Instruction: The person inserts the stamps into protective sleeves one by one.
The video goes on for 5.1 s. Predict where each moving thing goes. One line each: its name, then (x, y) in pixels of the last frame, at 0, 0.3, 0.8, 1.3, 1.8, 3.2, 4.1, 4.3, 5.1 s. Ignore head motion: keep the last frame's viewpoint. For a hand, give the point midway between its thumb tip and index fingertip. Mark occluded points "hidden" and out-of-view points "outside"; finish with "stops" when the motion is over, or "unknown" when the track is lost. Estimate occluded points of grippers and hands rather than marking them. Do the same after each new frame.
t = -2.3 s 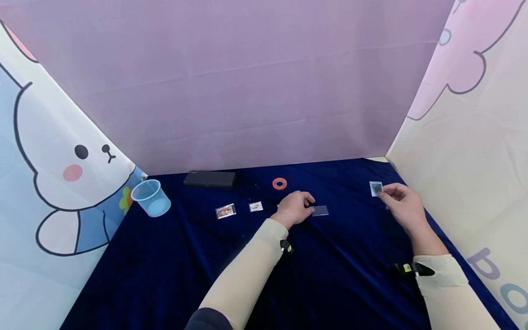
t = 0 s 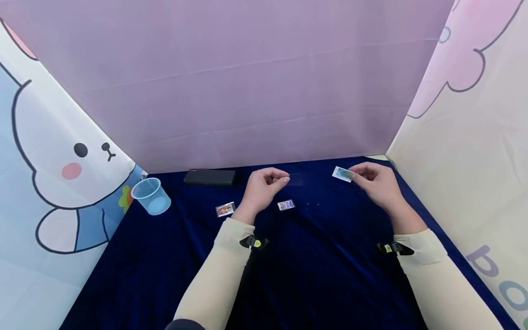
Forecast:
blue-green postage stamp: (343, 174) (333, 172) (317, 168) (312, 170) (310, 172) (301, 178) stops
clear plastic stamp sleeve: (295, 180) (283, 175) (278, 171) (278, 172) (280, 176) (281, 179) stops
left hand: (288, 178) (277, 177) (271, 173) (270, 176) (273, 180) stops
right hand: (349, 173) (339, 171) (324, 163) (320, 167) (318, 168) (309, 176) (308, 177) stops

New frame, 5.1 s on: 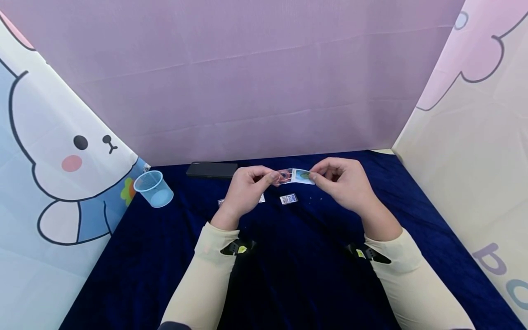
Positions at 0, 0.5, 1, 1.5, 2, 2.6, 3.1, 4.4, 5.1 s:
clear plastic stamp sleeve: (283, 175) (283, 175) (284, 176) (285, 177) (285, 176) (286, 176) (287, 175) (294, 180) (295, 182)

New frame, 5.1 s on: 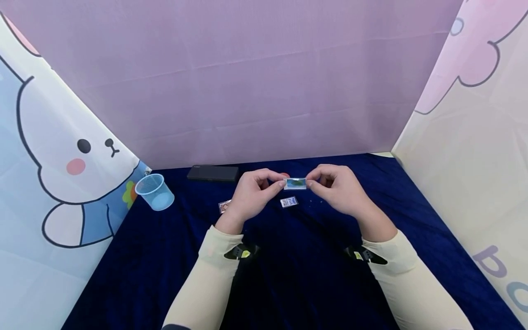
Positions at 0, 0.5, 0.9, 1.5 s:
right hand: (304, 182) (304, 182) (308, 177) (328, 165)

